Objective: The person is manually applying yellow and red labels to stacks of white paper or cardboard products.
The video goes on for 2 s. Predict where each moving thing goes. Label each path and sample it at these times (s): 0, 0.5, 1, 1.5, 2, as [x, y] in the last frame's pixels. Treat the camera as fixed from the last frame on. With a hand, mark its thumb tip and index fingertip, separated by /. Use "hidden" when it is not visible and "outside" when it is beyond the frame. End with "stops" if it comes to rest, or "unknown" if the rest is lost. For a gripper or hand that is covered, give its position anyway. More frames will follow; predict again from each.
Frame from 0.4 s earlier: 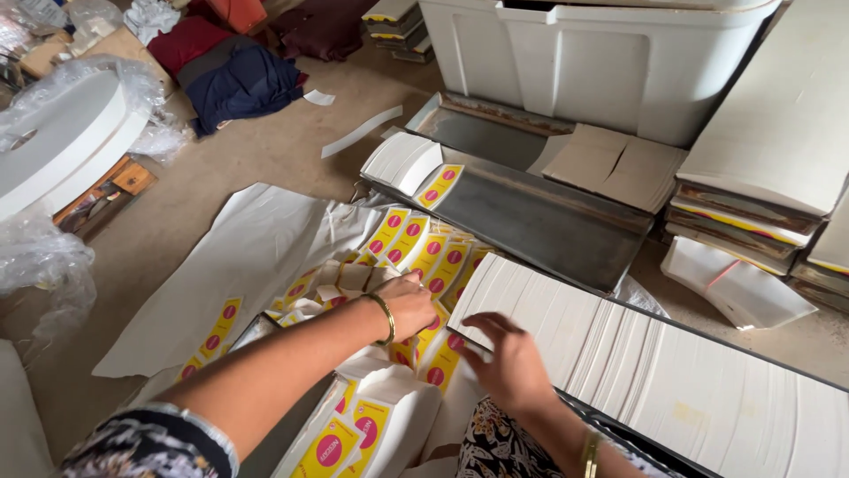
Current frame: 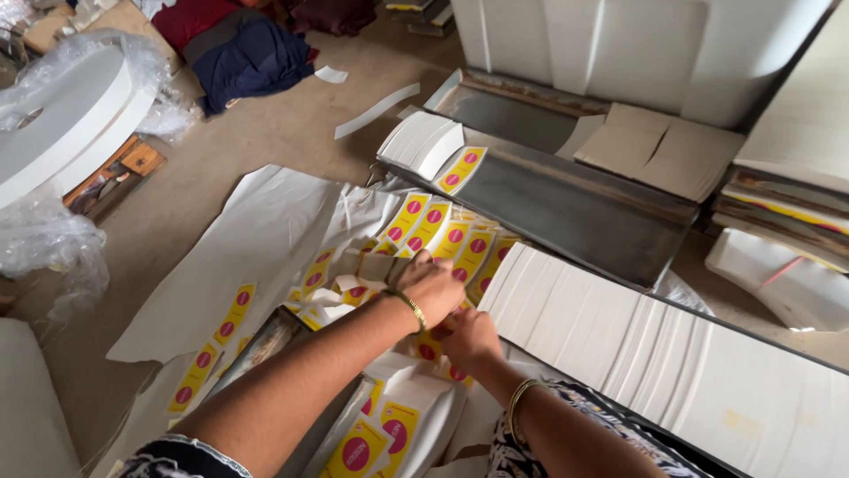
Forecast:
small stack of yellow and red labels: [435, 337] [529, 395] [544, 451] outside outside
left hand: [448, 306]/[445, 307] [473, 420]/[453, 357] outside outside/[511, 461] outside
right hand: [432, 331]/[451, 329] [549, 399]/[544, 385] outside outside outside

